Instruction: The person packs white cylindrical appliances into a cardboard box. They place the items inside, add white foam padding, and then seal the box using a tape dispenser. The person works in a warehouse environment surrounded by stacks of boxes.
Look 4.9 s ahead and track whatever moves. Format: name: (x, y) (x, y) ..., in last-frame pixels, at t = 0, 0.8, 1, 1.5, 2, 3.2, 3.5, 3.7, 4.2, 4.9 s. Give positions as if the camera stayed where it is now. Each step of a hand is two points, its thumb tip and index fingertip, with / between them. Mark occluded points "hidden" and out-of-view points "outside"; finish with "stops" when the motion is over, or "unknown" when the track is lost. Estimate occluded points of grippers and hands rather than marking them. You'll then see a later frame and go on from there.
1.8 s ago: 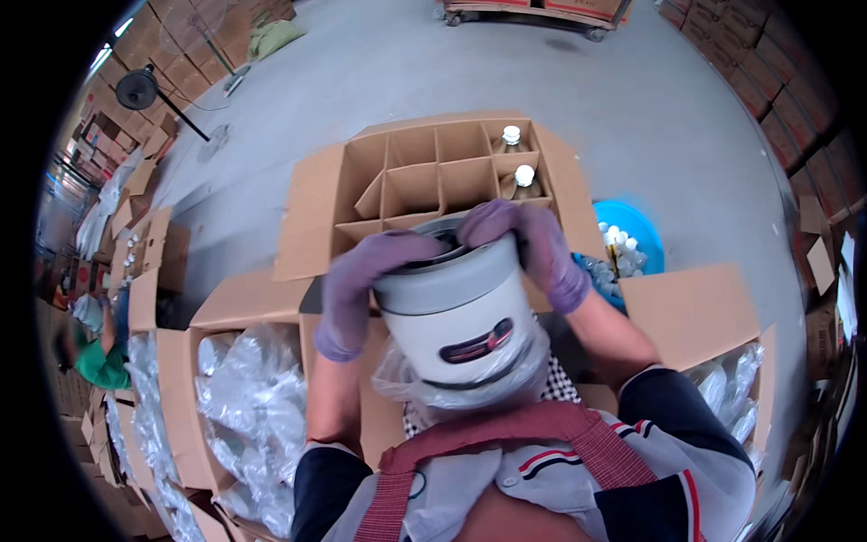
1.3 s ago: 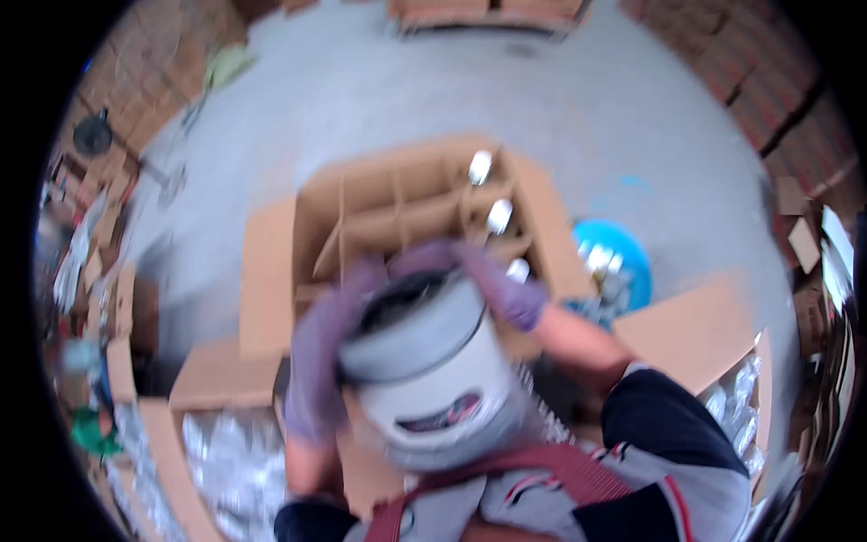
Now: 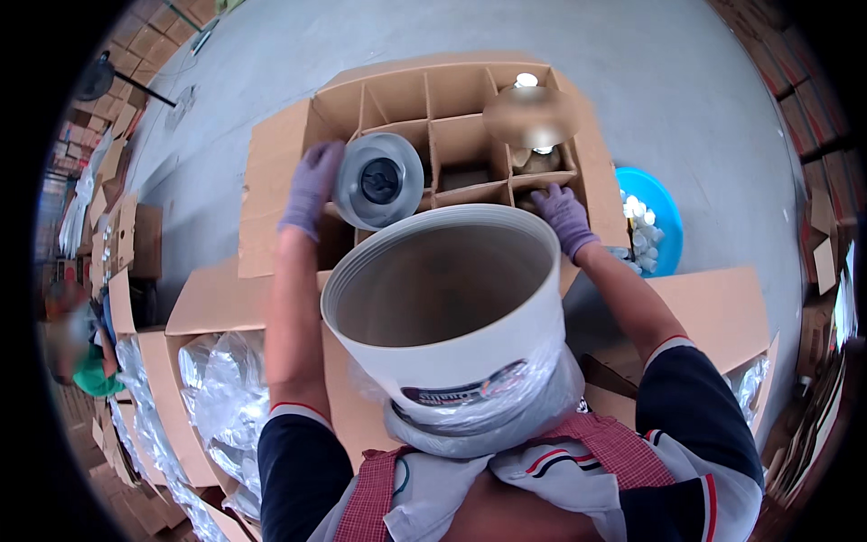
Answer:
white thermos shell: (458, 339) (458, 339) (462, 369) (466, 371) (466, 371) (463, 404) (474, 423) (485, 501) (473, 385) (231, 374)
gray round thermos base cap: (378, 180) (363, 189) (360, 190) (352, 194) (293, 164) (420, 307) (443, 324) (488, 420) (559, 272) hidden
silver glass vacuum liner: (542, 206) (435, 254) (438, 431) (450, 294) (450, 294) hidden hidden hidden hidden hidden
clear plastic bag: (481, 413) (481, 413) (481, 413) (481, 413) (481, 413) (481, 413) (481, 413) (489, 425) (483, 350) (238, 372)
left hand: (326, 141)/(324, 137) (185, 334)/(232, 47) (402, 429)/(447, 299) (326, 204)/(306, 200) (238, 224)/(178, 157) (299, 272)/(340, 239) (325, 351)/(337, 277) (406, 469)/(398, 422) (416, 428)/(410, 402) (247, 420)/(247, 411)
right hand: (533, 211)/(537, 193) (684, 73)/(526, 11) (546, 220)/(428, 236) (422, 144)/(410, 155) (492, 65)/(427, 93) (570, 284)/(467, 257) (532, 343)/(470, 312) (609, 443)/(537, 381) (612, 211)/(582, 203) (296, 317)/(292, 302)

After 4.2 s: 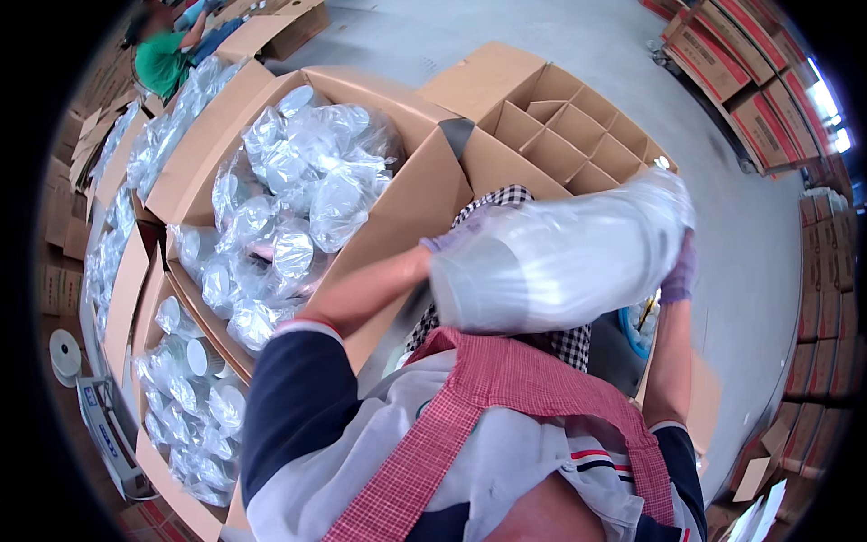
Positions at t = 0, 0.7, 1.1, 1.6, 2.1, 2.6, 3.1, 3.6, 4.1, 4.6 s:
white thermos shell: (562, 264) (344, 133) (338, 140) (309, 168) (309, 168) (309, 168) hidden hidden hidden hidden
white thermos shell: hidden hidden (358, 192) (358, 192) (358, 192) (367, 213) (288, 31) (606, 249) (671, 198) (649, 179)
gray round thermos base cap: hidden hidden hidden hidden hidden hidden hidden (625, 150) (686, 162) (679, 136)
clear plastic bag: (562, 264) (347, 139) (338, 143) (309, 168) (309, 168) (309, 168) hidden hidden hidden hidden
clear plastic bag: hidden hidden (358, 192) (358, 192) (358, 192) (367, 218) (266, 76) (528, 304) stops
left hand: (497, 264)/(524, 235) (320, 167)/(323, 164) (343, 198)/(346, 183) (338, 131)/(346, 134) (392, 178)/(390, 166) (374, 186)/(370, 177) (273, 114)/(278, 95) (535, 127)/(534, 112) (667, 153)/(670, 152) (638, 86)/(640, 87)
right hand: (691, 225)/(673, 221) (501, 129)/(497, 124) (355, 149)/(344, 117) (398, 184)/(388, 158) (398, 185)/(388, 158) (394, 186)/(382, 156) (447, 118)/(457, 98) (660, 150)/(640, 148) (689, 174)/(659, 160) (686, 156)/(660, 142)

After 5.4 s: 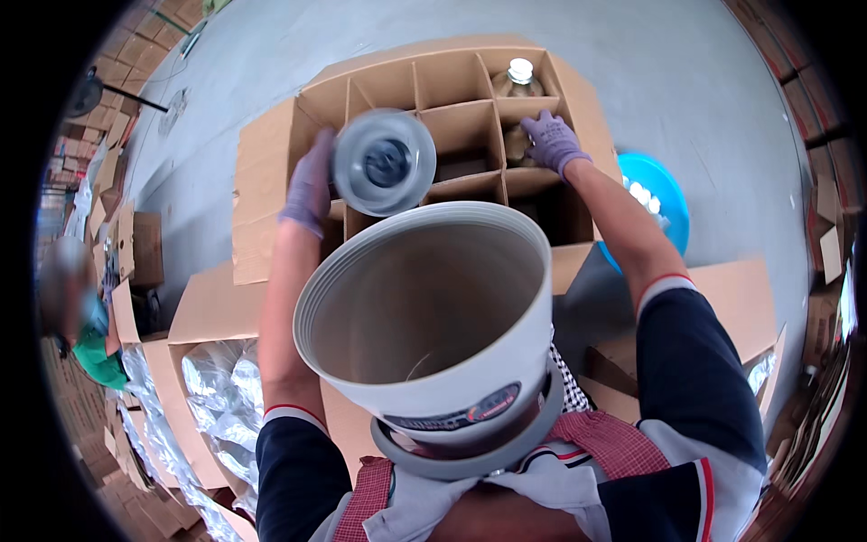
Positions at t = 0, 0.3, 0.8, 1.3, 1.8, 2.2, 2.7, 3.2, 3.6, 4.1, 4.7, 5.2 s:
white thermos shell: (436, 339) (436, 339) (436, 339) (451, 386) (457, 389) (471, 425) (493, 440) (464, 427) (479, 401) (481, 536) (491, 418) (472, 331)
gray round thermos base cap: (383, 161) (361, 149) (357, 145) (352, 141) (383, 292) (432, 416) (494, 432) (446, 458) (428, 402) outside (459, 340) (519, 225)
silver glass vacuum liner: (528, 142) (545, 119) (402, 304) (428, 322) (438, 326) hidden hidden hidden hidden hidden hidden hidden
clear plastic bag: (484, 436) (484, 436) (484, 436) (484, 436) (484, 436) (484, 436) (484, 436) (484, 436) (484, 436) (465, 454) (505, 359) (482, 305)
left hand: (325, 134)/(339, 135) (421, 159)/(445, 142) (221, 363)/(164, 105) (387, 156)/(371, 109) (246, 279)/(322, 186) (385, 460)/(390, 288) (444, 442)/(454, 357) (352, 368)/(365, 310) (255, 309)/(329, 233) outside (429, 414)/(418, 386) (386, 417)/(373, 398)
right hand: (523, 146)/(525, 128) (536, 91)/(512, 30) (715, 80)/(464, 67) (487, 265)/(467, 235) (581, 110)/(463, 118) (543, 276)/(512, 250) (599, 342)/(553, 308) (532, 380)/(446, 325) (596, 304)/(520, 256) outside/(429, 530) (719, 236)/(666, 177) (560, 176)/(529, 166)

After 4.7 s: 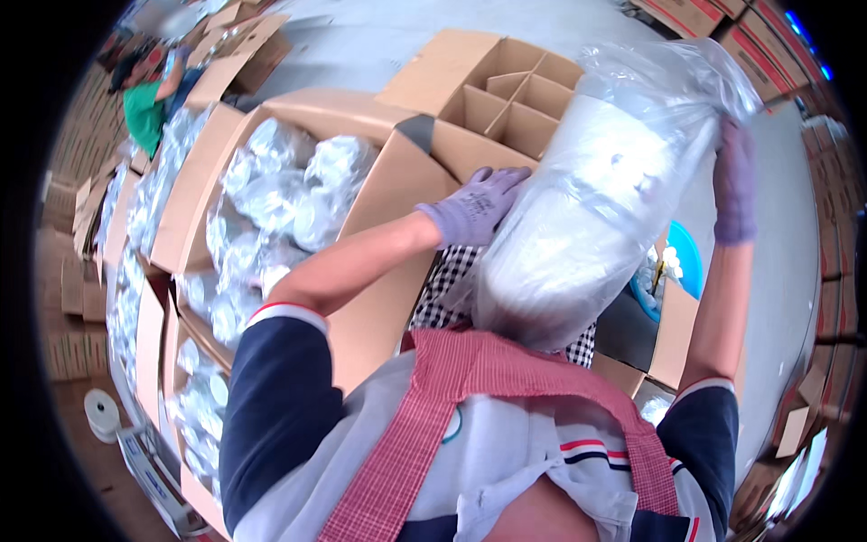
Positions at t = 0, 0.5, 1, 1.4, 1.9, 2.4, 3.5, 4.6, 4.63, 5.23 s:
white thermos shell: (589, 203) (530, 230) (415, 240) (259, 185) (309, 127) (317, 160) hidden hidden hidden hidden
white thermos shell: hidden (248, 180) (248, 180) (248, 180) (248, 180) (249, 186) (263, 134) (580, 189) (590, 188) (572, 171)
gray round thermos base cap: (643, 88) (630, 156) (519, 129) (355, 102) hidden hidden hidden hidden hidden hidden
gray round thermos base cap: hidden hidden hidden hidden hidden hidden hidden (616, 122) (626, 122) (600, 102)
clear plastic bag: (603, 190) (544, 225) (440, 249) (262, 202) (318, 131) (328, 171) hidden hidden hidden hidden
clear plastic bag: hidden (248, 180) (248, 180) (248, 180) (248, 180) (248, 182) (249, 128) (569, 246) stops
left hand: (514, 221)/(534, 183) (457, 226)/(471, 195) (364, 300)/(372, 293) (236, 269)/(242, 249) (331, 173)/(321, 172) (234, 151)/(241, 142) (310, 182)/(311, 161) (591, 73)/(605, 94) (593, 75)/(608, 92) (564, 55)/(566, 68)
right hand: (717, 117)/(704, 109) (654, 150)/(637, 143) (510, 110)/(502, 109) (365, 69)/(353, 87) (341, 82)/(344, 68) (338, 182)/(319, 155) (481, 59)/(475, 65) (661, 126)/(631, 124) (663, 121)/(633, 117) (652, 94)/(623, 91)

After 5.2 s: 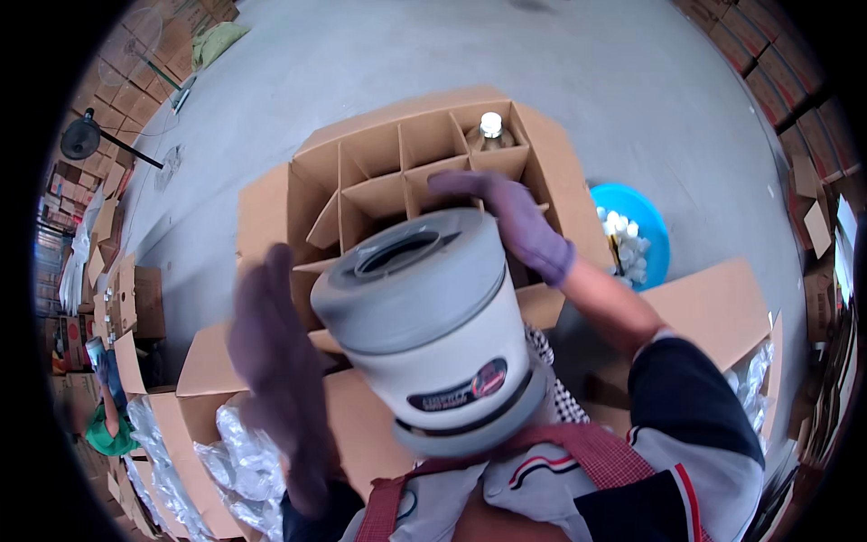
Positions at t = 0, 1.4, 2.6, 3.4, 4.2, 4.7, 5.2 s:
white thermos shell: (447, 359) (516, 467) (434, 437) (475, 495) (433, 487) (499, 531) (542, 370)
gray round thermos base cap: (409, 274) hidden (401, 330) (438, 413) (399, 402) (475, 455) (654, 248)
silver glass vacuum liner: (490, 134) (429, 192) hidden hidden hidden hidden hidden
clear plastic bag: (494, 484) (494, 484) (494, 484) (494, 484) (494, 484) (500, 515) (548, 349)
left hand: (310, 262)/(334, 246) (321, 342)/(271, 148) (350, 392)/(363, 311) (424, 476)/(412, 417) (348, 417)/(363, 372) (412, 495)/(409, 470) (415, 438)/(404, 422)
right hand: (469, 187)/(427, 197) (631, 142)/(511, 107) (498, 247)/(453, 251) (502, 354)/(463, 350) (482, 319)/(445, 331) (582, 476)/(508, 408) (663, 258)/(641, 238)

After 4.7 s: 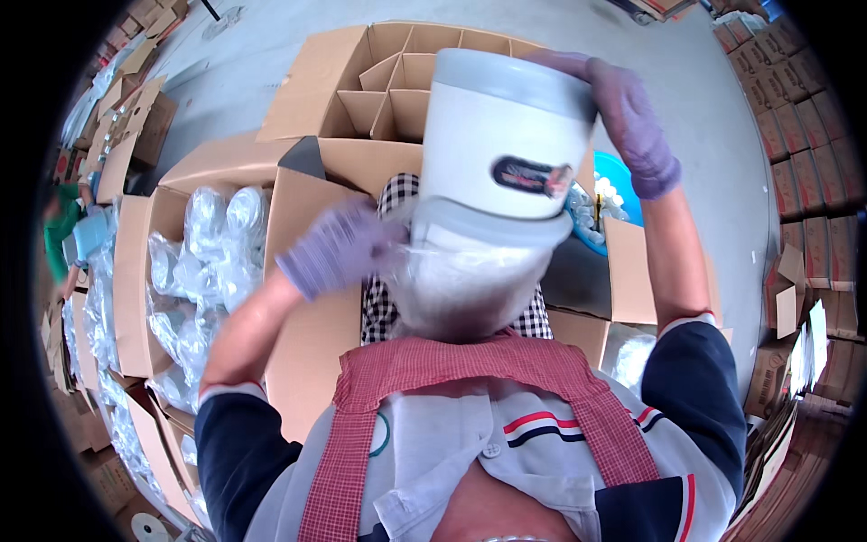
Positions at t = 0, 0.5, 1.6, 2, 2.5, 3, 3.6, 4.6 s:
white thermos shell: (494, 196) (525, 220) (160, 224) (184, 226) (163, 256) hidden hidden hidden
gray round thermos base cap: (515, 79) (637, 140) hidden hidden hidden hidden hidden hidden
cardboard box with dividers: (427, 102) (427, 102) (437, 118) (449, 113) outside hidden (109, 268) (135, 278)
clear plastic bag: (467, 278) (533, 211) (160, 223) (183, 226) (163, 256) hidden hidden hidden
left hand: (393, 221)/(406, 189) (406, 206)/(417, 161) (186, 251)/(188, 258) (200, 248)/(210, 259) (313, 206)/(325, 217) (130, 122)/(175, 44) (259, 423)/(270, 379) (244, 419)/(254, 387)
right hand: (584, 66)/(541, 63) (642, 144)/(629, 134) (489, 188)/(483, 170) (501, 168)/(496, 161) unknown

